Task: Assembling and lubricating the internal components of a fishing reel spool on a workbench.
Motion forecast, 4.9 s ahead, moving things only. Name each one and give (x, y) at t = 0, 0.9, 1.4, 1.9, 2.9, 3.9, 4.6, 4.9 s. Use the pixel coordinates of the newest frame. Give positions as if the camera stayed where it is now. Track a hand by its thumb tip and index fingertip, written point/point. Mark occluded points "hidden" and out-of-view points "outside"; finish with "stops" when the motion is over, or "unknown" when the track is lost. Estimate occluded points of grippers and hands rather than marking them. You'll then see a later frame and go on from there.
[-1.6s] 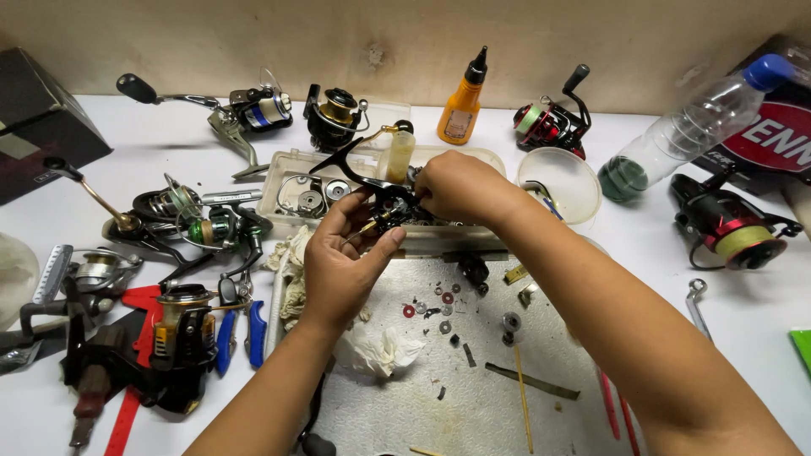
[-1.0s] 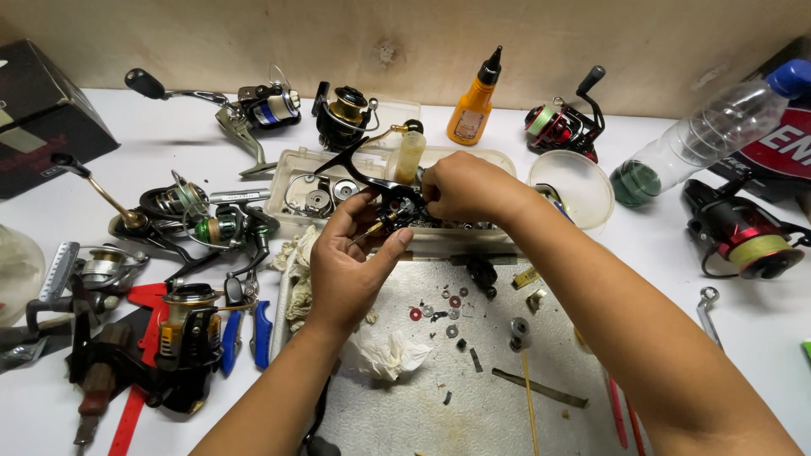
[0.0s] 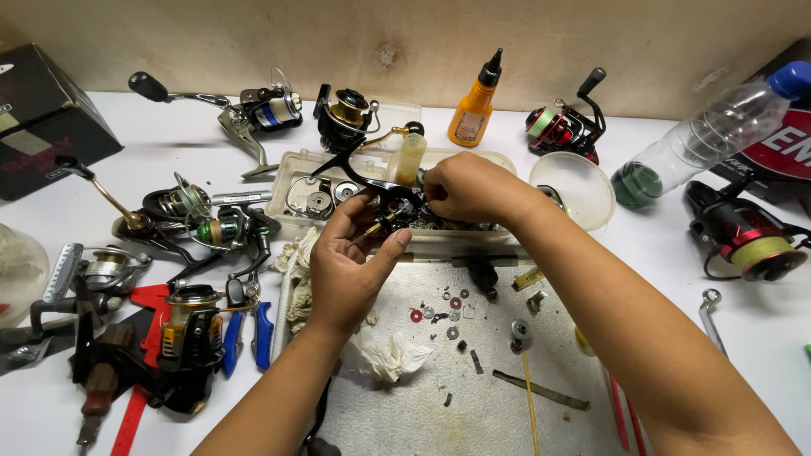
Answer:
black reel body with brass shaft: (395, 206) (408, 213) (453, 247) (456, 251) (455, 249) (387, 203) (414, 217) (419, 223)
left hand: (406, 237)/(377, 200) (411, 246)/(391, 205) (444, 275)/(440, 234) (446, 283)/(442, 236) (445, 282)/(440, 234) (401, 238)/(372, 204) (424, 254)/(400, 214) (433, 258)/(412, 217)
right hand: (432, 206)/(431, 202) (467, 225)/(456, 208) (479, 295)/(473, 274) (476, 295)/(470, 283) (481, 301)/(472, 283) (477, 201)/(473, 192) (515, 225)/(511, 237) (523, 256)/(510, 240)

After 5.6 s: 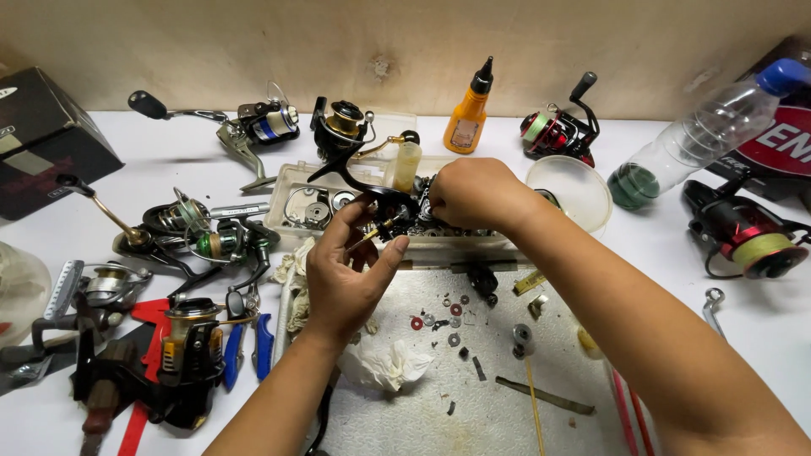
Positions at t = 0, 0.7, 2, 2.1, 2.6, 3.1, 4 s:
black reel body with brass shaft: (394, 209) (397, 212) (399, 214) (399, 215) (400, 215) (435, 243) (493, 287)
left hand: (405, 242)/(376, 209) (408, 245)/(380, 210) (410, 246)/(381, 209) (409, 245)/(381, 209) (411, 247)/(382, 210) (442, 278)/(422, 232) (464, 308)/(467, 284)
right hand: (436, 210)/(444, 208) (435, 204)/(438, 199) (450, 219)/(435, 215) (449, 221)/(437, 217) (452, 203)/(441, 202) (522, 230)/(508, 199) (522, 299)/(501, 282)

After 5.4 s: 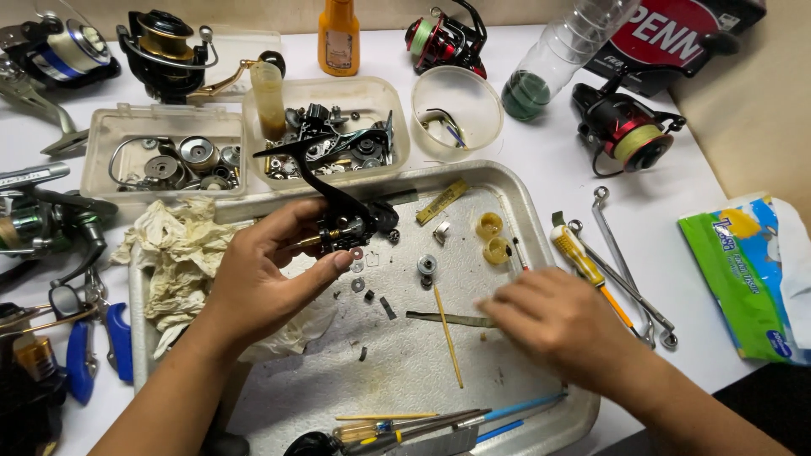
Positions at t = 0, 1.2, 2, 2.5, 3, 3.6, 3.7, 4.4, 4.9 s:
black reel body with brass shaft: (345, 219) (360, 226) (362, 234) stops
pink-handled brush: hidden (636, 176) (449, 224) (444, 228) (452, 232) (428, 264) (430, 264) (625, 191) (545, 309)
left hand: (346, 263)/(331, 208) (360, 276)/(352, 218) (361, 279)/(357, 230) (362, 281)/(357, 229) (362, 279)/(358, 231) (361, 274)/(353, 227) (362, 275)/(353, 230) (360, 272)/(347, 223) (357, 274)/(346, 227)
right hand: (491, 312)/(483, 305) (570, 166)/(580, 149) (410, 242)/(407, 222) (405, 244)/(397, 229) (407, 244)/(404, 231) (385, 262)/(381, 257) (384, 262)/(383, 256) (568, 184)/(583, 166) (541, 304)/(526, 290)

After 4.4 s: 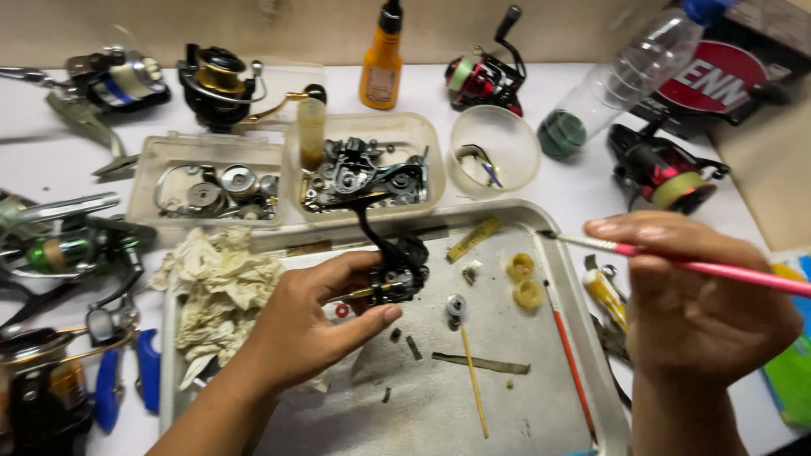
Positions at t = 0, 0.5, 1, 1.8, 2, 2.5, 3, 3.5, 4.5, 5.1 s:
black reel body with brass shaft: (394, 269) (394, 273) (402, 274) (407, 272) (410, 274) (413, 275) (419, 267) (417, 271) (417, 266) (421, 262)
pink-handled brush: (691, 265) (583, 366) (559, 358) hidden hidden hidden hidden hidden hidden hidden
left hand: (395, 316)/(384, 263) (391, 316)/(381, 265) (397, 324)/(388, 263) (401, 327)/(392, 269) (392, 302)/(378, 285) (386, 294)/(370, 299) (376, 286)/(375, 286) (385, 292)/(383, 294) (383, 291)/(382, 280) (371, 279)/(371, 286)
right hand: (629, 253)/(645, 235) (579, 360)/(563, 344) (564, 348)/(547, 334) (435, 275)/(417, 254) (438, 274)/(421, 254) (441, 277)/(424, 257) (448, 269)/(434, 248) (445, 272)/(428, 252) (446, 268)/(430, 248) (448, 262)/(433, 245)

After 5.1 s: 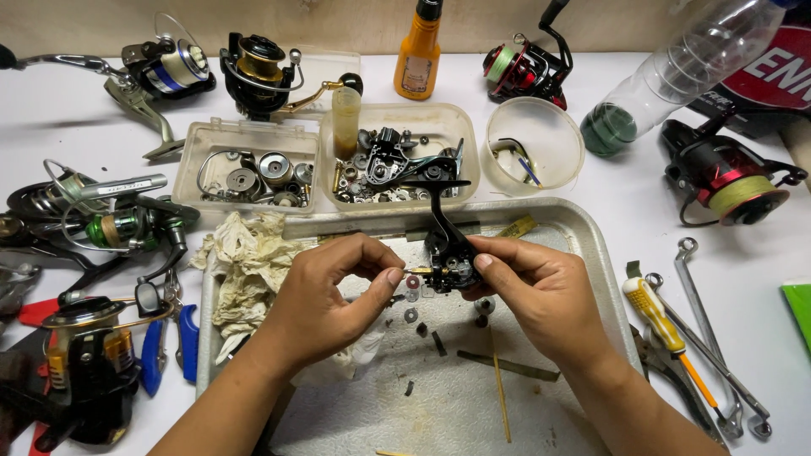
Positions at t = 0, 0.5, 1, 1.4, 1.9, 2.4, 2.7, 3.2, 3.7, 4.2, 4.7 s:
right hand: (478, 260)/(463, 241) (479, 263)/(464, 239) (482, 258)/(467, 238) (483, 258)/(473, 239) (482, 259)/(472, 238) (479, 255)/(465, 236) (476, 260)/(462, 235) (483, 259)/(470, 230) stops

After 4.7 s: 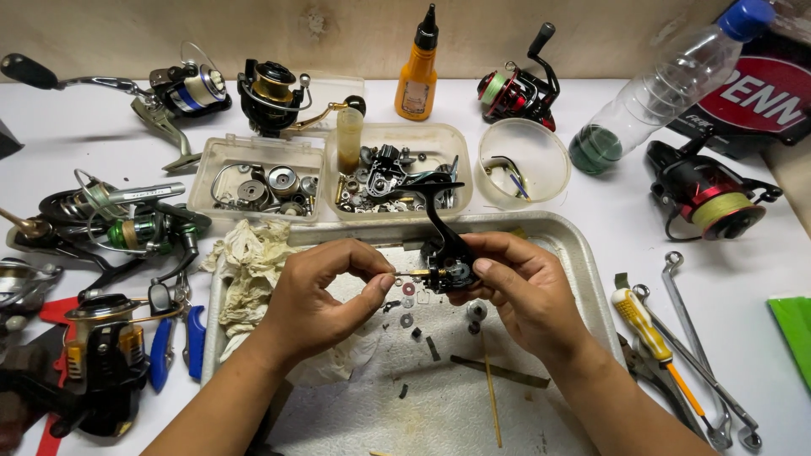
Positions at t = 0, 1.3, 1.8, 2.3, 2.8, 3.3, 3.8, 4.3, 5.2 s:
black reel body with brass shaft: (451, 261) (413, 267) (399, 253) (395, 250) (393, 257) (396, 262) (406, 269) (410, 278) (411, 278)
thin wooden stick: (492, 390) (492, 390) (492, 390) (492, 390) (492, 390) (479, 395) (588, 256) (495, 278) (490, 289)
left hand: (389, 275)/(387, 276) (408, 312)/(402, 248) (396, 295)/(377, 237) (390, 290)/(373, 245) (391, 301)/(371, 256) (392, 307)/(372, 260) (397, 313)/(387, 266) (397, 317)/(390, 269) (398, 318)/(391, 270)
right hand: (479, 263)/(464, 240) (490, 266)/(476, 228) (547, 262)/(550, 224) (496, 353)/(497, 351) (485, 370)/(494, 378) (481, 376)/(482, 375) (511, 278)/(527, 270) (436, 282)/(447, 279) (434, 284)/(438, 286)

